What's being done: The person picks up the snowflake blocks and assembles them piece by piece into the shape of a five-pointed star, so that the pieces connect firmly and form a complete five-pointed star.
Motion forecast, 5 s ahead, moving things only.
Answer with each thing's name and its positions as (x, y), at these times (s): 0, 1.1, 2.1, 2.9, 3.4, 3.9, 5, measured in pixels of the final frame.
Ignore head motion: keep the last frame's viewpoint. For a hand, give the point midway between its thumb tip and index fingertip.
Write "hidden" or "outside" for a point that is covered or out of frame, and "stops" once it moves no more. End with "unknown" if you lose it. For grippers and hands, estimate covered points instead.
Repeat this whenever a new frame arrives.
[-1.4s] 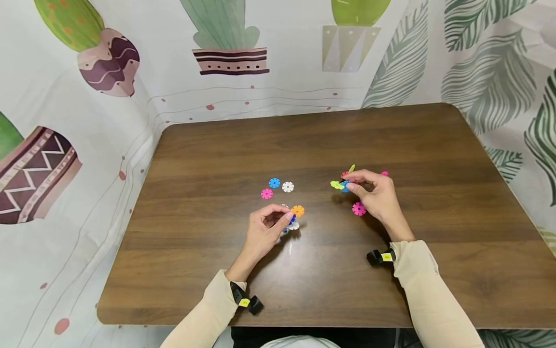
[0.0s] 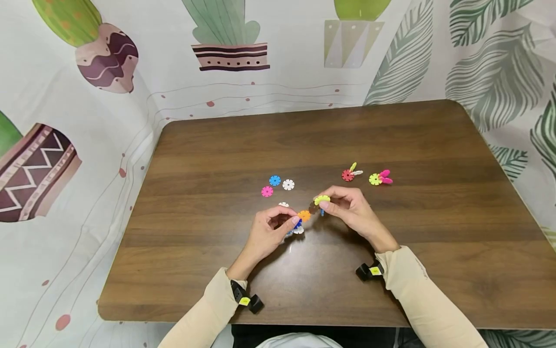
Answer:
orange, blue and white snowflake block assembly: (299, 223) (301, 228) (296, 230) (322, 223) (319, 220) (317, 218) (301, 240)
yellow and blue snowflake block cluster: (322, 203) (316, 208) (311, 211) (306, 212) (301, 214) (298, 216) (278, 230)
left hand: (300, 220) (304, 224) (302, 225) (301, 214) (301, 219) (300, 220) (281, 234)
right hand: (319, 205) (315, 213) (310, 219) (316, 212) (311, 214) (308, 216) (286, 194)

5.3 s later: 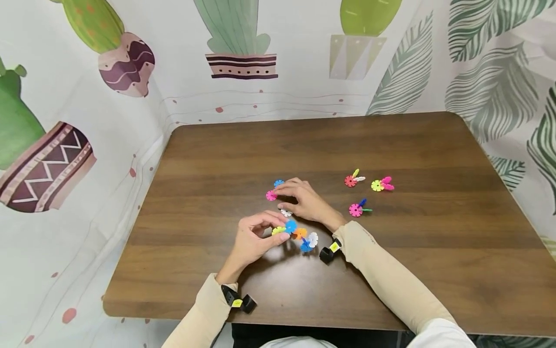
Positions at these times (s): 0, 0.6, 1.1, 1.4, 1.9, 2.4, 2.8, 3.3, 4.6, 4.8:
orange, blue and white snowflake block assembly: (306, 240) (309, 240) (308, 234) (307, 228) (311, 222) (314, 221) (313, 223) (312, 222) (318, 229) (318, 228)
yellow and blue snowflake block cluster: (285, 229) (289, 229) (288, 225) (288, 219) (294, 211) (298, 208) (299, 209) (297, 208) (301, 214) (302, 214)
pink snowflake block: (271, 195) (323, 191) (323, 192) (326, 194) (319, 200) (314, 203) (313, 203) (312, 202) (315, 209) (315, 209)
blue snowflake block: (279, 184) (330, 181) stops
white snowflake block: (286, 212) (335, 206) stops
left hand: (286, 233) (290, 233) (289, 229) (291, 220) (298, 214) (302, 210) (303, 212) (302, 210) (306, 216) (306, 216)
right hand: (276, 201) (328, 192) (322, 193) (325, 193) (319, 199) (316, 200) (315, 203) (315, 201) (317, 208) (317, 206)

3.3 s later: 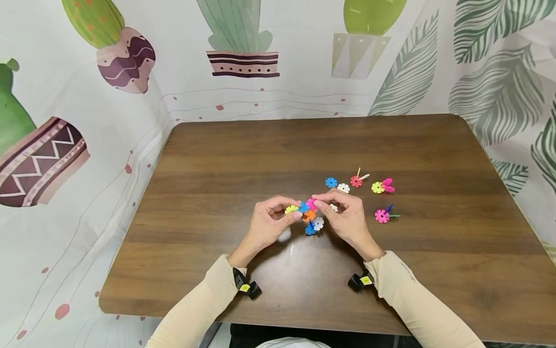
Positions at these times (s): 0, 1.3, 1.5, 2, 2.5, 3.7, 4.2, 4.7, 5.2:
yellow and blue snowflake block cluster: (297, 209) (301, 216) (302, 215) (299, 211) (301, 218) (294, 220) stops
pink, navy and green snowflake block cluster: (386, 214) (386, 214) (386, 214) (386, 214) (386, 214) (388, 215) (373, 204) (364, 198) (359, 201)
right hand: (315, 203) (317, 210) (317, 208) (317, 206) (313, 209) (387, 201) (374, 200) (369, 201) (360, 202)

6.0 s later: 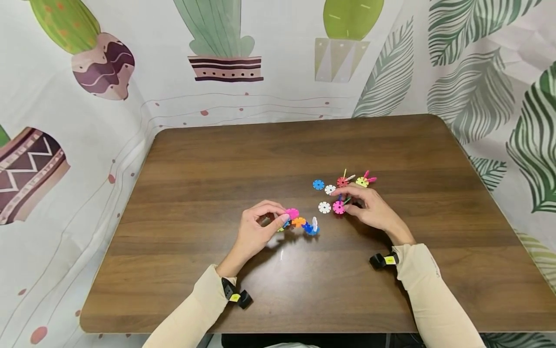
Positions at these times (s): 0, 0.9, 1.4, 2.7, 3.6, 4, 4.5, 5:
orange, blue and white snowflake block assembly: (308, 226) (304, 226) (307, 233) (309, 236) (317, 235) stops
pink snowflake block: (292, 214) (290, 212) (296, 219) (302, 226) (307, 216) stops
pink, navy and green snowflake block cluster: (341, 205) (336, 202) (317, 210) (314, 215) (313, 202) stops
left hand: (289, 217) (288, 217) (294, 223) (300, 228) (305, 222) (303, 220) stops
right hand: (340, 201) (331, 203) (313, 212) (308, 222) (318, 205) (317, 206) (316, 208) (317, 203)

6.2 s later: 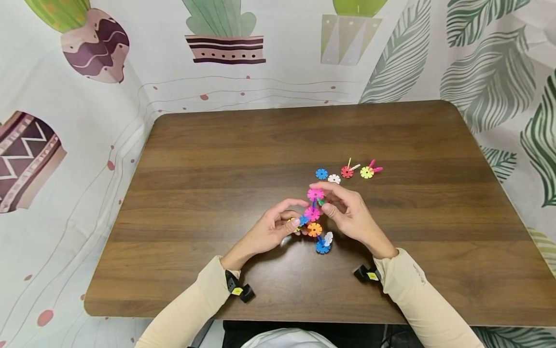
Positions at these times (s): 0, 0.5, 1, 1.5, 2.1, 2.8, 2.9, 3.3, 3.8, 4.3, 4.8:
orange, blue and white snowflake block assembly: (321, 239) (321, 235) (339, 236) (335, 235) (329, 236) (332, 225) (331, 224) (328, 225) (332, 219) stops
yellow and blue snowflake block cluster: (300, 223) (299, 222) (309, 235) (309, 236) (299, 239) (304, 235) (304, 234) (300, 233) (305, 231) stops
pink snowflake block: (312, 214) (310, 211) (316, 221) (313, 225) (306, 225) (305, 220) stops
pink, navy and green snowflake block cluster: (316, 199) (314, 197) (309, 209) (304, 214) (299, 215) (294, 212) stops
left hand: (305, 215) (305, 214) (305, 209) (306, 216) (304, 216) (298, 213) stops
right hand: (316, 196) (323, 196) (322, 211) (315, 218) (335, 190) (333, 194) (331, 195) (329, 198) (334, 187) (335, 185) (328, 195)

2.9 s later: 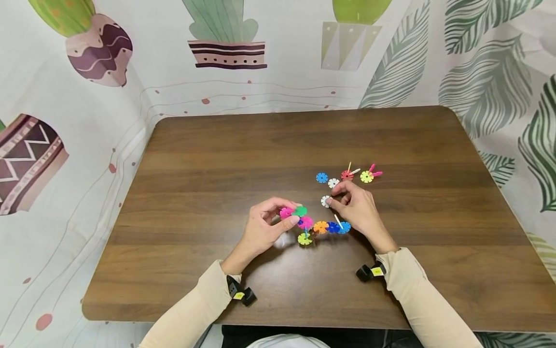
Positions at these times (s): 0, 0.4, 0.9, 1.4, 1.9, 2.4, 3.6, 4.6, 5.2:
white snowflake block: (327, 201) (327, 204) (331, 191) (329, 191) (321, 198) (314, 206) (312, 212) (310, 208) (306, 204)
right hand: (331, 199) (329, 202) (334, 190) (335, 189) (329, 198) (320, 207) (318, 215) (346, 178) (328, 195)

